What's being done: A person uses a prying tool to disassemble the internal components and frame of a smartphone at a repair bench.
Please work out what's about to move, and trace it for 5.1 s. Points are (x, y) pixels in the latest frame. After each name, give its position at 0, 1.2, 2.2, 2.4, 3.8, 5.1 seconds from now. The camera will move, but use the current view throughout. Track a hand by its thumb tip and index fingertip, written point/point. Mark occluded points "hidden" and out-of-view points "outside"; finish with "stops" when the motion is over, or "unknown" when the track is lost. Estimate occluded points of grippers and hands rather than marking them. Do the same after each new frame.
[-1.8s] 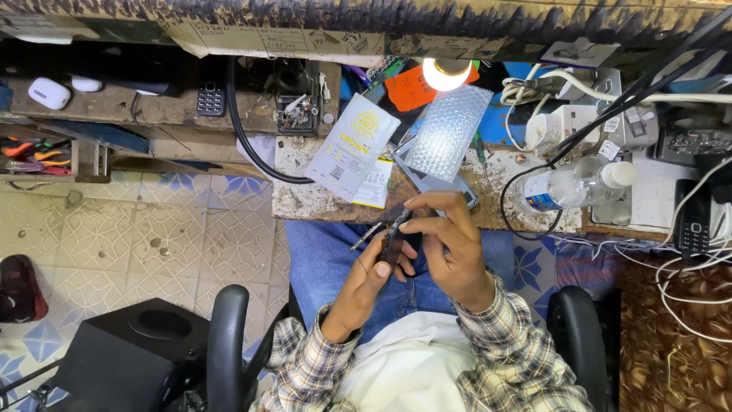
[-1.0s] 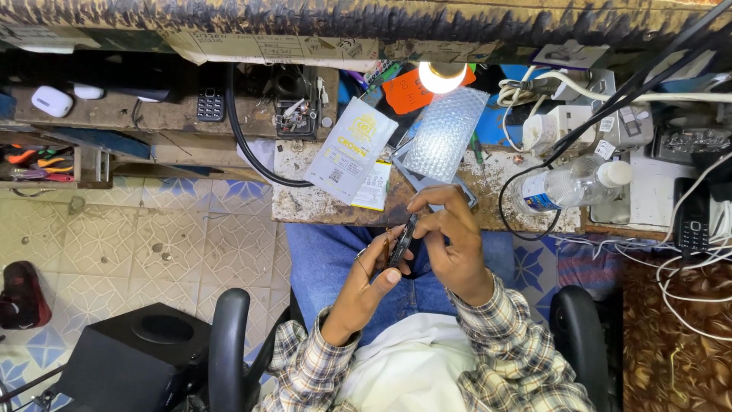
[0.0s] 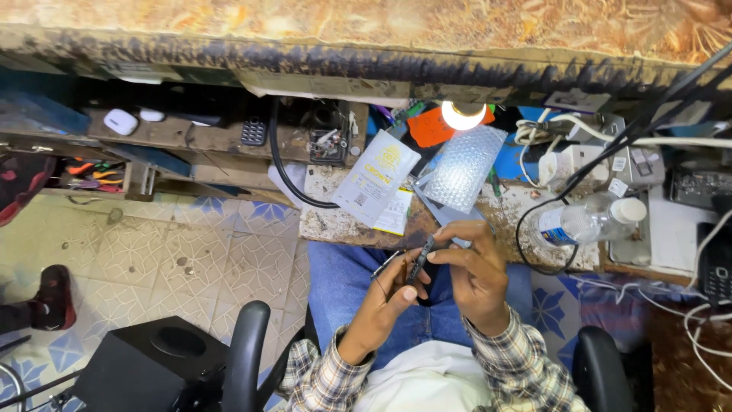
opened smartphone frame with circuit board: (420, 262) (421, 275) (422, 275) (421, 276) (418, 273) (421, 285)
left hand: (414, 288)/(423, 248) (421, 298)/(425, 256) (419, 295)/(427, 257) (418, 297)/(427, 257) (420, 299)/(426, 258) (422, 303)/(429, 263)
right hand: (449, 247)/(431, 257) (454, 245)/(441, 267) (450, 250)/(441, 270) (450, 256)/(441, 270) (452, 264)/(433, 265) (449, 251)/(448, 277)

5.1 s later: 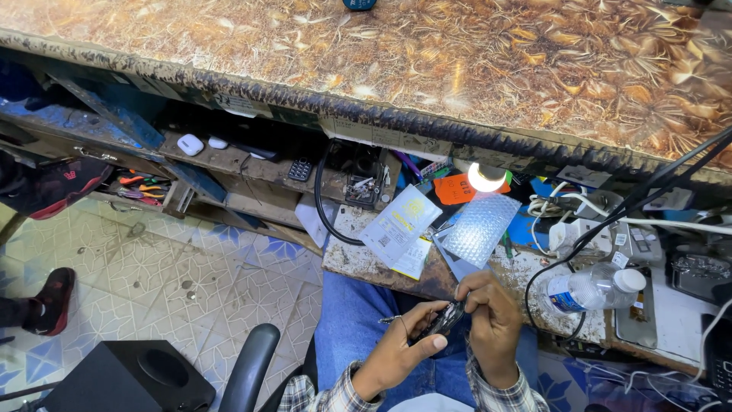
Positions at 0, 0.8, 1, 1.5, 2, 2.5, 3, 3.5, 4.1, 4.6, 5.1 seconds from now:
opened smartphone frame with circuit board: (445, 320) (445, 321) (445, 321) (443, 320) (442, 310) (441, 313) (446, 320) (444, 318) (431, 299) (438, 299) (438, 309)
left hand: (446, 335)/(452, 304) (446, 336)/(451, 305) (446, 337)/(451, 304) (446, 335)/(450, 302) (442, 331)/(446, 299) (443, 334)/(445, 296) (449, 340)/(454, 304) (447, 338)/(451, 302) (448, 325)/(425, 269) (509, 312)/(490, 270) (368, 324)/(371, 292)
right hand: (475, 291)/(472, 314) (474, 293)/(474, 316) (475, 295)/(474, 316) (474, 291)/(469, 312) (479, 293)/(458, 302) (480, 296)/(458, 300) (482, 288)/(475, 314) (480, 287)/(469, 311) (488, 297)/(491, 282) (369, 323)/(382, 268) (373, 317)/(376, 296)

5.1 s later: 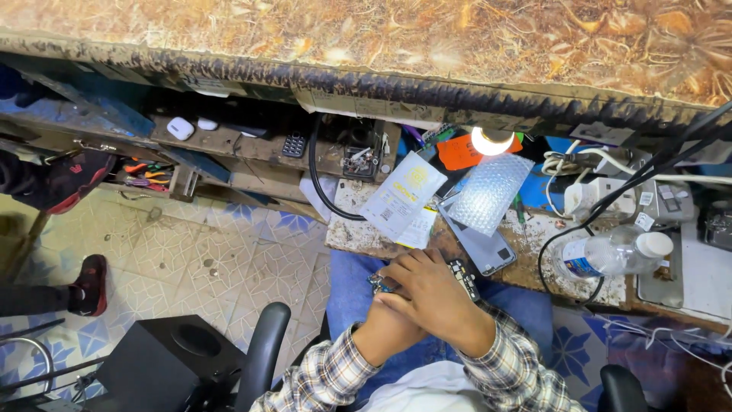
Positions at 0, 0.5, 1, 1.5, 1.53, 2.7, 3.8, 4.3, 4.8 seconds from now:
opened smartphone frame with circuit board: (446, 283) (429, 294) (444, 285) (445, 283) (445, 283) (440, 280) (440, 282) (435, 308) (433, 339)
phone display panel with orange flex cable: hidden hidden hidden hidden hidden hidden hidden (438, 318) (439, 344)
left hand: (376, 301)/(376, 270) (449, 311)/(424, 288) (464, 307)/(431, 259) (464, 308)/(433, 257) (464, 307)/(432, 257) (460, 314)/(426, 253) (466, 318)/(433, 243) (454, 305)/(439, 252) (430, 308)/(450, 283)
right hand: (377, 298)/(380, 276) (427, 264)/(429, 269) (478, 273)/(477, 286) (481, 272)/(481, 277) (481, 273)/(481, 277) (458, 281)/(463, 259) (448, 288)/(455, 265) (463, 292)/(449, 272) (457, 302)/(447, 288)

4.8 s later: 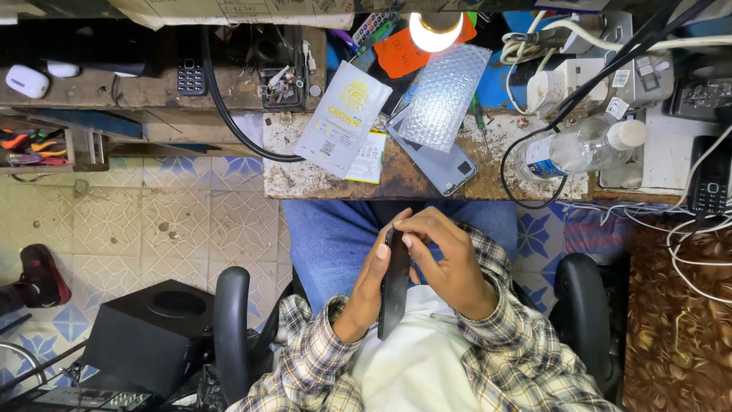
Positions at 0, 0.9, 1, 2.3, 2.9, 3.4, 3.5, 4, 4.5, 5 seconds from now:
opened smartphone frame with circuit board: (390, 278) (392, 281) (392, 281) (399, 269) (389, 276) (387, 259) (384, 256) (377, 277) (371, 291) (361, 275)
phone display panel with orange flex cable: (397, 282) (396, 284) (395, 284) (402, 272) (395, 283) (397, 252) (397, 249) (402, 267) (400, 268) (402, 259)
left hand: (383, 247)/(404, 212) (394, 248)/(415, 216) (396, 248)/(418, 216) (400, 261)/(413, 223) (385, 252)/(410, 218) (397, 260)/(403, 216) (399, 257)/(387, 209) (395, 258)/(377, 211) (382, 266)/(375, 219) (375, 255)/(362, 212)
right hand: (410, 235)/(397, 223) (413, 223)/(405, 238) (411, 218)/(407, 238) (424, 223)/(417, 246) (416, 216)/(404, 241) (424, 223)/(409, 238) (414, 241)/(407, 229) (392, 295)/(392, 247) (397, 297)/(387, 264) (406, 286)/(394, 264)

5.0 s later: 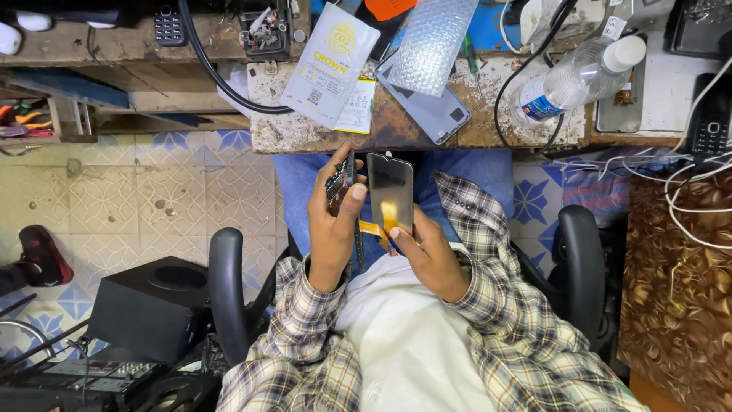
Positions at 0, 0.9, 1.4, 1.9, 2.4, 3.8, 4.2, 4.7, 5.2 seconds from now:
opened smartphone frame with circuit board: (345, 204) (329, 197) (324, 175) (339, 223) (339, 226) (346, 255) stops
phone display panel with orange flex cable: (392, 204) (398, 197) (394, 196) (428, 164) (457, 160) (515, 151) (520, 158) (502, 169) (486, 173)
white Crown packaging sleeve: (331, 65) (331, 65) (331, 65) (331, 65) (331, 65) (366, 129) (384, 183) (386, 187) (385, 192)
left hand: (360, 186)/(347, 147) (330, 176)/(324, 140) (326, 165)/(320, 136) (386, 228)/(359, 190) (383, 254)/(355, 212) (371, 161)/(342, 98) (387, 215)/(376, 152) (389, 217)/(378, 156) (388, 222)/(379, 162)
right hand: (397, 230)/(384, 209) (407, 216)/(394, 193) (417, 193)/(388, 197) (424, 186)/(417, 167) (459, 161)/(453, 142) (508, 150)/(514, 136) (512, 159)/(540, 123) (493, 178)/(521, 139) (478, 180)/(488, 144)

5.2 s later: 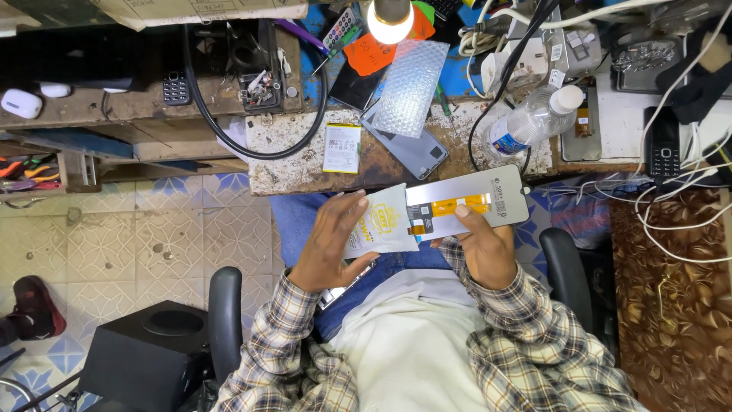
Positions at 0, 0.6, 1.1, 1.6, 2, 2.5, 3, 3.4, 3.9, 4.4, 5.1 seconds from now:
phone display panel with orange flex cable: (465, 205) (459, 207) (445, 219) (446, 218) (442, 220) (432, 225) (423, 227) (415, 226) (413, 222) (400, 209) hidden
white Crown packaging sleeve: (375, 227) (375, 235) (374, 244) (372, 246) (370, 245) (369, 244) (367, 243) (371, 243) (367, 237) (362, 216) (355, 180)
left hand: (379, 254)/(368, 200) (383, 265)/(369, 203) (400, 262)/(374, 209) (397, 271)/(391, 232) (392, 269)/(388, 238) (392, 267)/(395, 242) (395, 260)/(396, 227) (402, 261)/(396, 218) (401, 254)/(394, 209) (399, 234)/(398, 194) (393, 191)/(405, 151)
right hand: (458, 212)/(465, 179) (454, 215)/(459, 183) (432, 232)/(450, 200) (437, 233)/(453, 200) (435, 233)/(447, 204) (422, 230)/(427, 215) (414, 233)/(424, 210) (390, 234)/(395, 218) (443, 220)/(413, 215) (400, 215)/(385, 190) (411, 172)/(394, 163)

